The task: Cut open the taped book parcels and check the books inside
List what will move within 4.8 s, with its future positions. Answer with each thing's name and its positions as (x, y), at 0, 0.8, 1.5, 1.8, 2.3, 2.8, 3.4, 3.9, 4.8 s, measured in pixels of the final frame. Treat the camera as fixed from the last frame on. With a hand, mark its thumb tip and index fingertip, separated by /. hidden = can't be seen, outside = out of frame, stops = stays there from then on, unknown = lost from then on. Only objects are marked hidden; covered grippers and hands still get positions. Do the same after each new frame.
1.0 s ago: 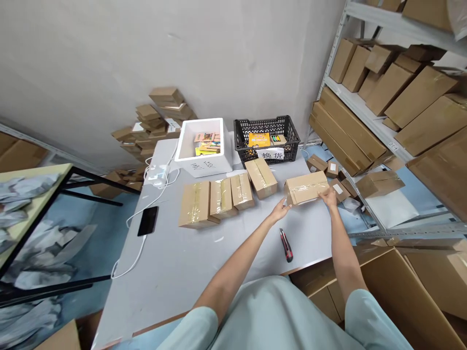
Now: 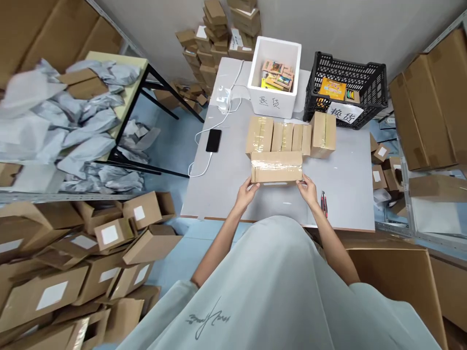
taped cardboard parcel with white label: (277, 168) (278, 187) (277, 176) (278, 182) (277, 193) stops
left hand: (259, 183)/(258, 176) (256, 188)/(256, 178) (257, 191)/(256, 187) (256, 193)/(253, 187) (255, 189)/(251, 185) (253, 206)/(249, 197) (253, 197)/(253, 191) (250, 192)/(252, 192) (250, 198)/(252, 194)
right hand: (296, 180)/(297, 173) (299, 189)/(306, 180) (295, 195)/(295, 190) (301, 194)/(302, 186) (299, 191)/(301, 185) (300, 206)/(302, 197) (297, 202)/(297, 201) unknown

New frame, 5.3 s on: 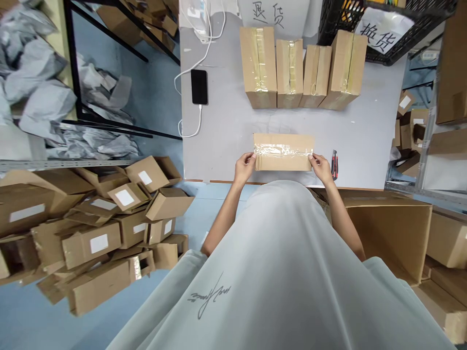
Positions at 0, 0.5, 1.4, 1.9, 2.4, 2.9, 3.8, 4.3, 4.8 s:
taped cardboard parcel with white label: (284, 153) (283, 150) (281, 154) (291, 155) (292, 148) (293, 153) (295, 149) (281, 152) (284, 150)
left hand: (254, 154)/(255, 154) (263, 169)/(261, 159) unknown
right hand: (311, 155)/(307, 155) (300, 168)/(301, 160) (304, 161)/(304, 153) (311, 160)/(314, 154) (301, 159)/(309, 145) (307, 159)/(303, 153) (321, 158)/(323, 149) (310, 147)/(307, 148) (317, 148)/(311, 145)

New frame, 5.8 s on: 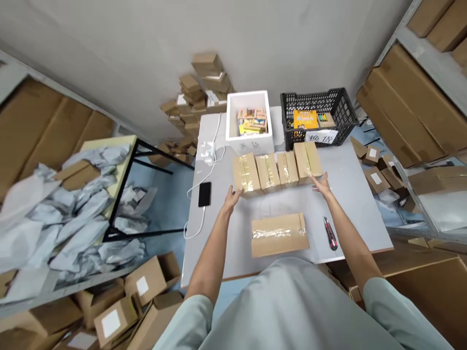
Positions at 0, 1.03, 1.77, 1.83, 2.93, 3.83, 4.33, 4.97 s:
taped cardboard parcel with white label: (279, 234) (279, 234) (277, 227) (279, 227) (291, 224) (289, 223) (287, 223) (278, 226)
large taped cardboard parcel: (247, 175) (289, 161) (290, 166) stops
medium taped cardboard parcel: (268, 172) (311, 162) stops
small taped cardboard parcel: (287, 169) (330, 161) stops
wide taped cardboard parcel: (308, 161) (352, 155) (348, 154) stops
red and black utility knife: (330, 233) (330, 233) (332, 229) (331, 229) (253, 247) (244, 254) (280, 246) (334, 224)
left hand: (245, 186)/(236, 183) (286, 171)/(278, 170) (265, 227)/(251, 215) (267, 228)/(253, 214) (267, 251)/(263, 224) (263, 247)/(262, 225) (263, 245)/(260, 224) (259, 241)/(253, 224)
right hand: (307, 172)/(323, 170) (346, 165)/(362, 167) (328, 227)/(330, 224) (328, 227)/(330, 224) (274, 236)/(269, 232) (259, 245)/(260, 239) (290, 234)/(291, 233) (329, 219)/(330, 220)

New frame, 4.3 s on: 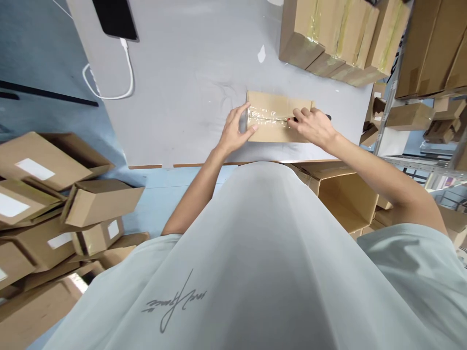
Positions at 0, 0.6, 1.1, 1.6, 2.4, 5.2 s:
taped cardboard parcel with white label: (279, 118) (269, 118) (258, 111) (294, 124) (301, 125) (301, 135)
red and black utility knife: (305, 120) (338, 124) (311, 127) (334, 122) (294, 144) (289, 168)
left hand: (257, 128)/(250, 104) (250, 122)/(237, 101) (218, 114)/(208, 106) unknown
right hand: (300, 120)/(293, 124) (326, 124)/(327, 125) (300, 120)/(302, 125) (322, 122)/(326, 125) (291, 146)/(286, 139) (293, 173)/(289, 176)

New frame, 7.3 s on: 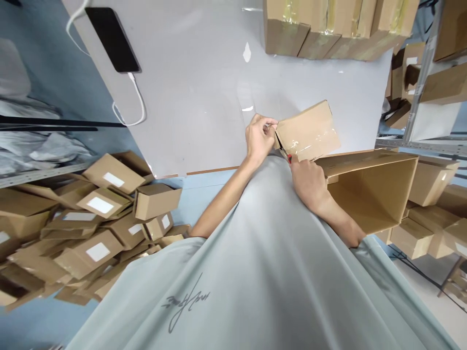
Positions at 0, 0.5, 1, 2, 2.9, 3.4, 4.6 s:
taped cardboard parcel with white label: (308, 133) (292, 128) (291, 128) (281, 124) (288, 122) stops
red and black utility knife: (287, 157) (326, 127) (324, 125) (291, 113) (260, 97) (274, 90) (268, 87)
left hand: (274, 124)/(276, 126) (262, 110)/(255, 105) (273, 163)/(262, 128) (272, 158)/(264, 132) (274, 157)/(261, 131) (274, 149)/(261, 128) (273, 156)/(260, 133)
right hand: (290, 166)/(292, 166) (312, 130)/(320, 128) (312, 131)/(318, 129) (276, 122)/(277, 132) (269, 138)/(289, 136) (267, 120)/(274, 140) (252, 128)/(259, 136)

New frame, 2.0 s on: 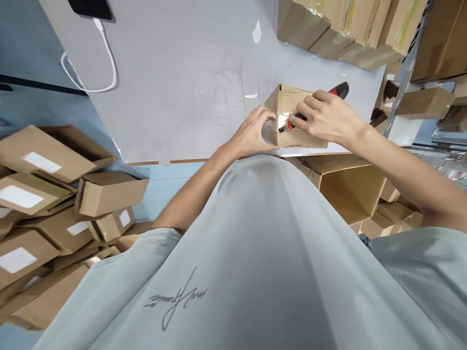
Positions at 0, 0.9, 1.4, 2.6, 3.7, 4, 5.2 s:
red and black utility knife: (314, 109) (294, 88) (300, 83) (301, 79) (330, 139) (327, 143) (323, 138)
left hand: (284, 152)/(278, 125) (285, 150)/(274, 123) (287, 143)/(276, 120) (284, 150)/(273, 125) (327, 115)/(329, 102) (322, 110)/(325, 102) (333, 113)/(327, 107)
right hand: (298, 116)/(294, 126) (292, 131)/(318, 132) (286, 112)/(289, 133) (278, 118)/(278, 128) (330, 139)/(321, 136) (327, 144)/(323, 133) (324, 145)/(319, 140)

